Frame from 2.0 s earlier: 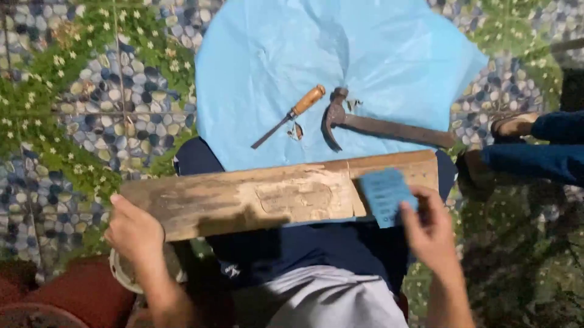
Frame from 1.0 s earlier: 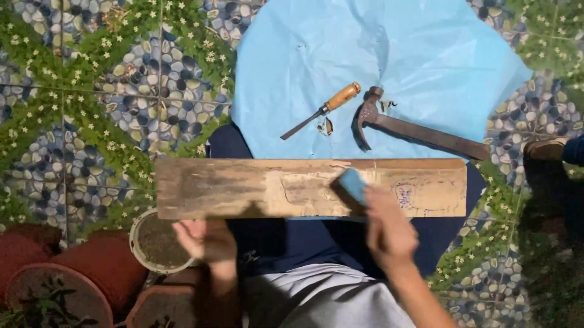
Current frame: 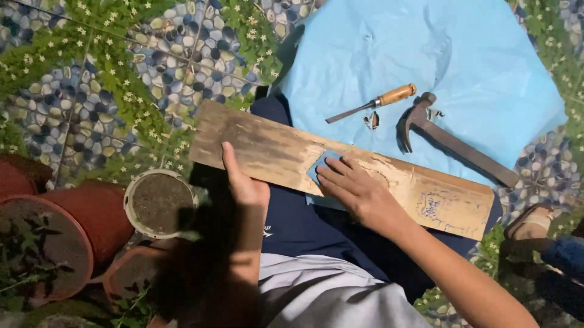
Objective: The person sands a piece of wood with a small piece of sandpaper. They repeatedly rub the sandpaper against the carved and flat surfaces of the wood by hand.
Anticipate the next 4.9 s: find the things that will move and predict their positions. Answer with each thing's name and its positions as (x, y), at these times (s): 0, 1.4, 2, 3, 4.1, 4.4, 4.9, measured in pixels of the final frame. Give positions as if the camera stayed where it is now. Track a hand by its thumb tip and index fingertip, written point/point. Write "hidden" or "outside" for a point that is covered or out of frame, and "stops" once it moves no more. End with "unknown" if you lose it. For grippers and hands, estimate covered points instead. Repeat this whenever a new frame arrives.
small blue sandpaper: (327, 169) (324, 175) (330, 188) (341, 176) (346, 166) (338, 164) (339, 172)
left hand: (219, 140)/(229, 133) (214, 145)/(227, 139) (221, 143)/(226, 140) (222, 132)/(220, 127) (219, 141)/(219, 132) (213, 143)/(215, 131) (208, 135)/(211, 124)
right hand: (327, 190)/(317, 178) (327, 198)/(317, 187) (336, 210)/(325, 203) (339, 205)/(323, 183) (349, 188)/(343, 169) (339, 189)/(330, 170) (360, 189)/(338, 173)

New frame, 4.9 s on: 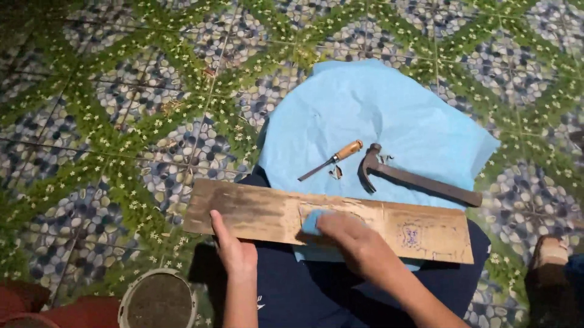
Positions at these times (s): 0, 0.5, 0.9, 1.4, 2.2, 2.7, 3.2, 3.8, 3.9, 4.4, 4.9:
carved wooden plank: (328, 222) (328, 225) (330, 229) (326, 231) stops
small blue sandpaper: (319, 223) (325, 219) (342, 221) (360, 227) (387, 205) (379, 214) (356, 225) (347, 225) (352, 225) (376, 226) (372, 238)
left hand: (213, 214)/(215, 209) (212, 215)/(213, 211) (213, 220)/(216, 214) (210, 224)/(212, 216) stops
right hand: (340, 235)/(319, 225) (336, 238)/(320, 220) (351, 244)/(334, 224) (386, 260)/(361, 233) (396, 231)/(389, 208) (387, 240)/(378, 217) (362, 247)/(354, 226) (351, 250)/(338, 224) (351, 250)/(349, 224) (390, 253)/(375, 228) (393, 277)/(370, 240)

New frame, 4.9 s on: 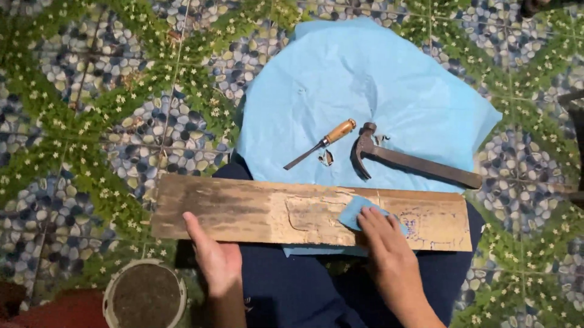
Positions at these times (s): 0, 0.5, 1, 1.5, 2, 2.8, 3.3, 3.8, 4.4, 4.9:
carved wooden plank: (313, 214) (309, 215) (309, 216) (310, 216) (312, 218) (310, 219) (311, 217) (302, 217) (294, 219) (295, 217)
small blue sandpaper: (363, 215) (364, 225) (342, 252) (341, 239) (318, 240) (313, 238) (319, 224) (308, 226) (300, 228) (317, 239)
left hand: (185, 217)/(195, 204) (182, 220)/(192, 206) (182, 218)/(194, 204) (182, 220)/(195, 202) (183, 223)/(193, 206) (181, 223)/(193, 208) (182, 221)/(192, 204) (181, 222)/(194, 207) (177, 221)/(190, 215) (175, 223)/(185, 211)
right hand: (385, 252)/(361, 218) (378, 257)/(361, 228) (361, 283)/(338, 258) (365, 265)/(348, 242) (321, 269)/(303, 247) (316, 270)/(300, 247) (322, 250)/(306, 230) (309, 252)/(291, 231) (299, 257)/(283, 233) (312, 301)/(301, 244)

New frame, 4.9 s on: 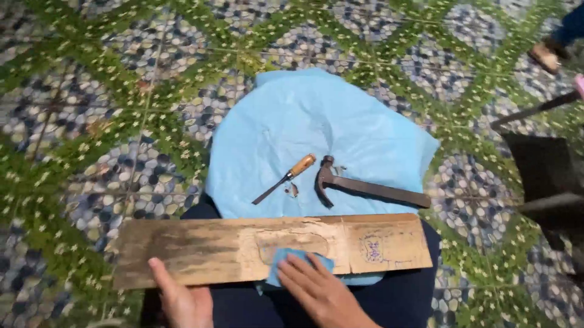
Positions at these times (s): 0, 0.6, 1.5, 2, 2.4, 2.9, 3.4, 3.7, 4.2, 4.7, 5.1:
carved wooden plank: (272, 248) (285, 248) (285, 247) (281, 245) (282, 245) (282, 242) (303, 241) stops
small blue sandpaper: (292, 265) (279, 253) (305, 266) (300, 269) (315, 265) (336, 250) (327, 246) (349, 245) (346, 261) (361, 259) (357, 260)
left hand: (148, 264)/(158, 252) (151, 267)/(163, 253) (150, 265)/(159, 249) (148, 262)/(158, 247) (149, 262)/(159, 247) (188, 267)/(164, 290) (288, 285)/(309, 215) (299, 277)/(290, 211) (303, 278)/(294, 215) stops
right hand: outside/(277, 272) (286, 277)/(267, 259) (316, 295)/(298, 275) (307, 302)/(288, 277) (324, 291)/(307, 271) (346, 275)/(330, 255) (324, 274)/(315, 250) (360, 270)/(341, 246) (353, 289)/(337, 263) (364, 284)/(353, 257) (374, 283)/(352, 258)

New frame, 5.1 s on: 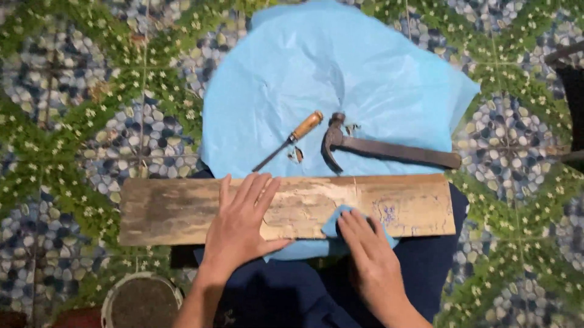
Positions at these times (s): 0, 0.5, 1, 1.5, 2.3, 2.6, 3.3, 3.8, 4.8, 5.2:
small blue sandpaper: (348, 223) (328, 228) (321, 203) (288, 185) (266, 203) (271, 215) (249, 202) (265, 207) (278, 185) (278, 179)
left hand: (292, 241)/(280, 179) (294, 240)/(281, 177) (295, 240)/(281, 177) (256, 244)/(236, 172) (241, 245)/(235, 177) (251, 244)/(234, 176) (240, 245)/(235, 178) stops
right hand: (366, 247)/(341, 222) (331, 259)/(315, 234) (327, 230)/(312, 206) (300, 203)/(276, 186) (277, 216)/(259, 204) (280, 234)/(267, 223) (256, 218)/(242, 208) (278, 220)/(264, 211) (301, 194)/(284, 190) (300, 190)/(283, 184)

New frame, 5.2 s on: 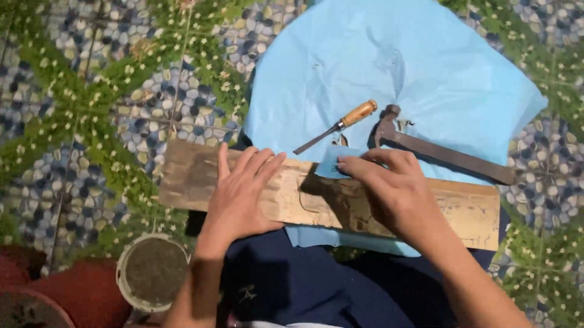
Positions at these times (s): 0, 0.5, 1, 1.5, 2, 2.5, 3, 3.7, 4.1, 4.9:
small blue sandpaper: (339, 163) (315, 182) (332, 184) (336, 191) (366, 189) (371, 185) (379, 200) (359, 228) (357, 222) (310, 199)
right hand: (359, 178)/(342, 169) (321, 204)/(315, 191) (343, 196)/(337, 191) (343, 210)/(334, 201) (387, 208)/(370, 188) (401, 202)/(377, 188) (402, 225)/(382, 204) (369, 257)/(355, 232) (365, 251)/(353, 227) (315, 234)/(298, 210)

